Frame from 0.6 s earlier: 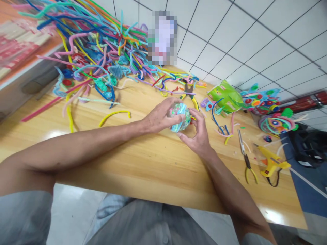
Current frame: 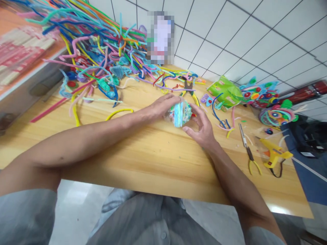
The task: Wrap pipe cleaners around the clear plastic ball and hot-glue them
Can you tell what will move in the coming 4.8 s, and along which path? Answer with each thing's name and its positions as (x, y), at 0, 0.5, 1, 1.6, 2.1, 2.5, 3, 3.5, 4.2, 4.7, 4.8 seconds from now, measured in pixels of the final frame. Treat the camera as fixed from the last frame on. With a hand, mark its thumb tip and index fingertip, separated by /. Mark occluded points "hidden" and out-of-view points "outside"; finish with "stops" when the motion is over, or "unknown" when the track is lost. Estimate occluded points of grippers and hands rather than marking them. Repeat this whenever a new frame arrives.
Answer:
left hand: (183, 98)/(179, 104) (182, 95)/(182, 110) (184, 110)/(183, 93) (184, 117)/(184, 97) (184, 122)/(186, 100) (184, 123)/(188, 102) (184, 122)/(186, 102) (181, 120)/(184, 101) (183, 123)/(188, 102) stops
right hand: (181, 128)/(187, 105) (182, 126)/(188, 106) (180, 122)/(182, 109) (178, 125)/(183, 109) stops

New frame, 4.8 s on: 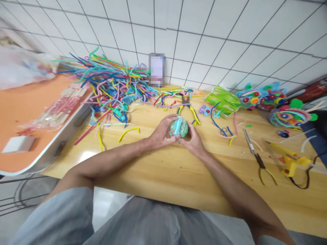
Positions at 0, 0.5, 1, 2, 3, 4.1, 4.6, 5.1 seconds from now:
plastic ball wrapped in pipe cleaners: (178, 127) (184, 131) (180, 136) (173, 129) (176, 131) stops
tiny blue pipe cleaner scrap: hidden hidden hidden hidden (205, 168) (205, 168) (206, 168) (223, 133)
left hand: (178, 140)/(179, 121) (184, 141)/(185, 121) (181, 146)/(182, 127) (177, 136)/(174, 119) (179, 140)/(178, 122) stops
right hand: (174, 140)/(181, 123) (179, 142)/(183, 126) (177, 147)/(183, 129) (176, 153)/(175, 155) (203, 137)/(205, 134) (226, 125)/(231, 121) (209, 168)/(210, 170) (226, 133)/(228, 132)

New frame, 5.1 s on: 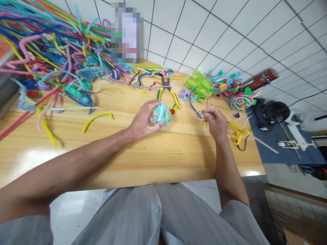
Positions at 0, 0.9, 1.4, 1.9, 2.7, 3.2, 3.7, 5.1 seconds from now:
left hand: (163, 124)/(163, 104) (163, 125)/(163, 105) (163, 126)/(163, 106) (163, 124)/(162, 106) (161, 111)/(159, 104) (162, 114)/(159, 104) (164, 125)/(162, 106) (165, 128)/(164, 110)
right hand: (204, 113)/(205, 112) (167, 127)/(175, 109) (161, 130)/(169, 111) (159, 130)/(168, 109) (164, 128)/(169, 109) (163, 129)/(168, 110) (163, 129)/(169, 112) (165, 130)/(170, 115)

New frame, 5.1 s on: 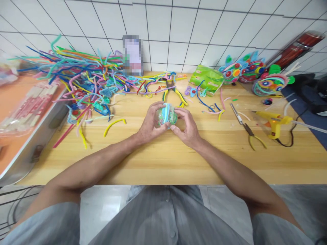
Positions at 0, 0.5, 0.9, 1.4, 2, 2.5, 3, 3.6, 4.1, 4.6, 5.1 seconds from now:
yellow hot glue gun: (274, 122) (274, 122) (274, 122) (274, 122) (274, 122) (276, 120) (253, 92) (200, 115) (197, 116) stops
right hand: (170, 127)/(173, 111) (169, 128)/(173, 112) (170, 128)/(172, 112) (169, 127)/(173, 111) (204, 105)/(198, 106) (261, 119)/(269, 123) (237, 103)/(240, 105) (190, 116)/(197, 115) stops

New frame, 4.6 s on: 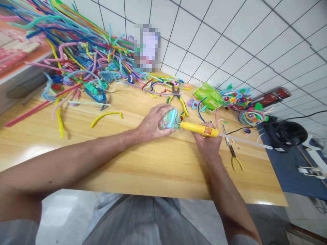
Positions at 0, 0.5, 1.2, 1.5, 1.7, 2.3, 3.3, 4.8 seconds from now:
plastic ball wrapped in pipe cleaners: (170, 119) (170, 120) (171, 121) (171, 121) (171, 121) (170, 120) (172, 122) (174, 108)
yellow hot glue gun: (201, 130) (201, 130) (234, 115) (257, 135) (251, 139) (253, 139) stops
left hand: (172, 130)/(175, 109) (172, 131)/(176, 109) (171, 130)/(175, 109) (172, 130)/(174, 110) (172, 130)/(174, 110) (171, 129)/(174, 108) (174, 133)/(172, 106) (180, 115)/(173, 94)
right hand: (192, 128)/(196, 128) (191, 128)/(197, 128) (222, 118)/(220, 119) (249, 137)/(250, 135) (244, 142)/(246, 142) (227, 141)/(229, 139) (171, 136)/(183, 118) (184, 113)/(181, 109)

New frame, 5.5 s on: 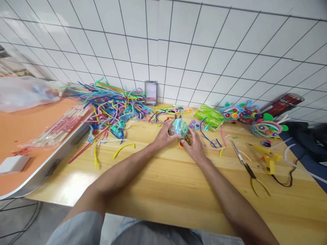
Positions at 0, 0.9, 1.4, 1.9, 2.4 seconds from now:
left hand: (182, 136)/(175, 119) (182, 134)/(175, 118) (165, 124)/(166, 118) (151, 131)/(154, 128) (111, 99)/(116, 98)
right hand: (182, 140)/(187, 127) (184, 138)/(188, 129) (186, 137)/(190, 128) (189, 137)/(190, 129) (189, 136)/(191, 130)

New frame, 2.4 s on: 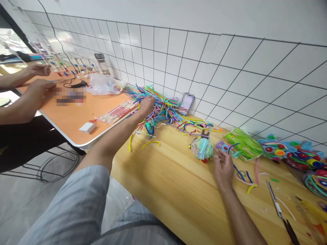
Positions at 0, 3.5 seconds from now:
left hand: (154, 101)/(157, 102) (176, 126)/(180, 127)
right hand: (215, 155)/(218, 150) (206, 174)/(203, 163)

